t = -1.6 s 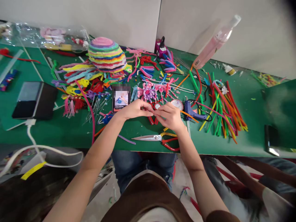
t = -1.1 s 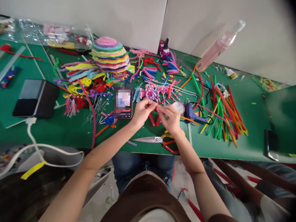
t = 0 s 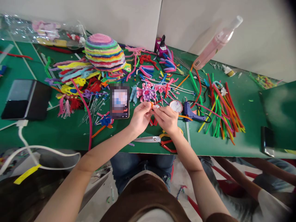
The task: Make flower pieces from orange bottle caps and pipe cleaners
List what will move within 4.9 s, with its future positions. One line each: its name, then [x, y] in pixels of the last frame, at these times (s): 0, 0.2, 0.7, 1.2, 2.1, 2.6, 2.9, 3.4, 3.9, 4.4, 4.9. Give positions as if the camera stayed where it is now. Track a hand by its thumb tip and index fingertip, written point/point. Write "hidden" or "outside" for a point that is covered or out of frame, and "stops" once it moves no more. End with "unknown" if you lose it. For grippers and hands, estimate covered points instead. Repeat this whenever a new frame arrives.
orange pipe cleaner: [153, 107] [155, 108] [153, 113] [154, 105] [155, 111] [155, 110] [155, 110] [156, 105] [156, 111] [151, 117] [154, 109]
left hand: [154, 103]/[151, 107] [154, 101]/[154, 107] [155, 116]/[152, 115] [156, 102]/[151, 107] [154, 113]/[156, 111] [154, 112]/[155, 110] [156, 111]/[154, 112] [157, 105]/[154, 105] [156, 112]/[155, 113] [150, 121]/[150, 116] [154, 113]/[151, 113]
right hand: [154, 113]/[150, 109] [160, 110]/[156, 109] [156, 112]/[153, 113] [155, 111]/[152, 107] [156, 111]/[154, 112] [157, 110]/[153, 110] [158, 110]/[154, 109] [157, 107]/[155, 105] [156, 114]/[154, 111] [151, 118]/[149, 118] [157, 109]/[155, 109]

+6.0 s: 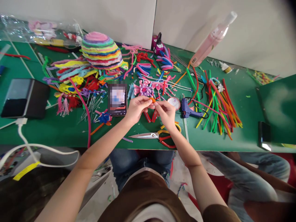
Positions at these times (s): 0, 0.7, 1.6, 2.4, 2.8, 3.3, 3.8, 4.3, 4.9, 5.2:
orange pipe cleaner: [153, 101] [155, 101] [153, 104] [155, 106] [152, 107] [153, 102] [154, 108] [152, 108] [160, 95] [159, 99]
left hand: [154, 101]/[151, 101] [155, 103]/[153, 103] [153, 104]/[151, 105] [150, 97]/[155, 107] [153, 109]/[151, 110] [153, 100]/[151, 102] [154, 109]/[154, 107] [151, 109]/[150, 110] [161, 91]/[159, 96] [160, 96]/[158, 100]
right hand: [155, 104]/[153, 105] [156, 103]/[155, 105] [155, 103]/[153, 107] [156, 105]/[156, 107] [153, 108]/[151, 107] [154, 105]/[151, 103] [154, 109]/[153, 110] [155, 108]/[151, 107] [163, 96]/[159, 95] [162, 100]/[160, 103]

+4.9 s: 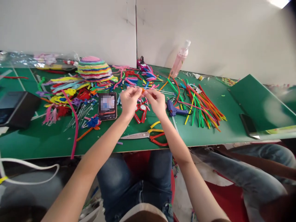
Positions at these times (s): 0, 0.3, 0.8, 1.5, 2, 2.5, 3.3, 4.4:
orange pipe cleaner: [143, 91] [143, 94] [146, 94] [143, 96] [143, 93] [145, 99] [142, 99] [146, 97]
left hand: [143, 87]/[142, 92] [143, 92]/[142, 96] [146, 95]/[146, 98] [142, 96]/[143, 97] [142, 94]/[143, 94] [145, 100]/[146, 98] [138, 102]/[141, 96] [145, 96]/[144, 97]
right hand: [145, 90]/[143, 92] [145, 93]/[145, 99] [147, 96]/[146, 98] [145, 97]/[141, 97] [144, 95]/[143, 97] [146, 99]/[144, 101] [145, 97]/[144, 99] [146, 99]/[146, 100]

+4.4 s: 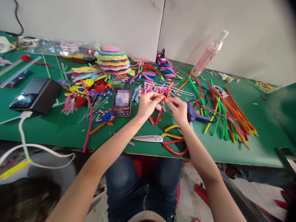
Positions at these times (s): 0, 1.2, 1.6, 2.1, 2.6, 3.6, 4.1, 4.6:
orange pipe cleaner: [165, 97] [165, 103] [162, 103] [164, 103] [165, 99] [165, 104] [165, 100] [165, 98]
left hand: [164, 96]/[162, 97] [165, 105]/[168, 101] [161, 104]/[165, 104] [162, 104]/[164, 106] [165, 95]/[162, 97] [163, 103]/[164, 104] [161, 99]/[162, 100] [163, 96]/[164, 98]

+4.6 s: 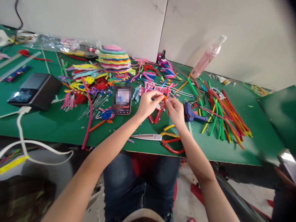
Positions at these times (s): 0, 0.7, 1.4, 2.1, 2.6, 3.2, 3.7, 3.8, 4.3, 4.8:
orange pipe cleaner: [165, 98] [165, 98] [161, 105] [164, 100] [166, 100] [163, 101] [164, 98] [165, 98] [164, 98] [163, 104]
left hand: [164, 96]/[164, 98] [163, 95]/[163, 97] [160, 106]/[161, 107] [165, 99]/[161, 100] [167, 102]/[164, 102] [160, 103]/[161, 103] [164, 97]/[163, 97] [165, 97]/[164, 98] [164, 97]/[163, 97] [163, 105]/[164, 105]
right hand: [165, 99]/[165, 103] [166, 99]/[164, 101] [163, 106]/[162, 107] [166, 100]/[163, 102] [167, 99]/[166, 102] [166, 102]/[163, 102] [166, 100]/[166, 101] [166, 99]/[166, 101] [167, 98]/[166, 100] [165, 104]/[163, 105]

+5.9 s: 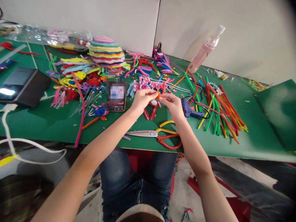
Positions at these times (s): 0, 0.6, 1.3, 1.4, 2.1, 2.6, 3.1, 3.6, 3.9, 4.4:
blue hot glue gun: [188, 110] [188, 110] [188, 110] [188, 110] [188, 110] [188, 110] [192, 107] [180, 100] [181, 103] [179, 104]
left hand: [161, 94]/[159, 94] [164, 96]/[162, 95] [163, 98]/[161, 99] [161, 97]/[160, 96] [159, 99]/[158, 100] [159, 96]/[158, 99] [158, 94]/[159, 96] [157, 91]/[154, 92] [158, 92]/[156, 93] [162, 94]/[158, 94]
right hand: [158, 98]/[159, 96] [161, 94]/[161, 100] [163, 96]/[162, 99] [161, 98]/[161, 101] [160, 98]/[159, 100] [198, 118]/[191, 109] [192, 113]/[190, 107] [173, 103]/[181, 106] [174, 104]/[182, 108] [172, 104]/[174, 105]

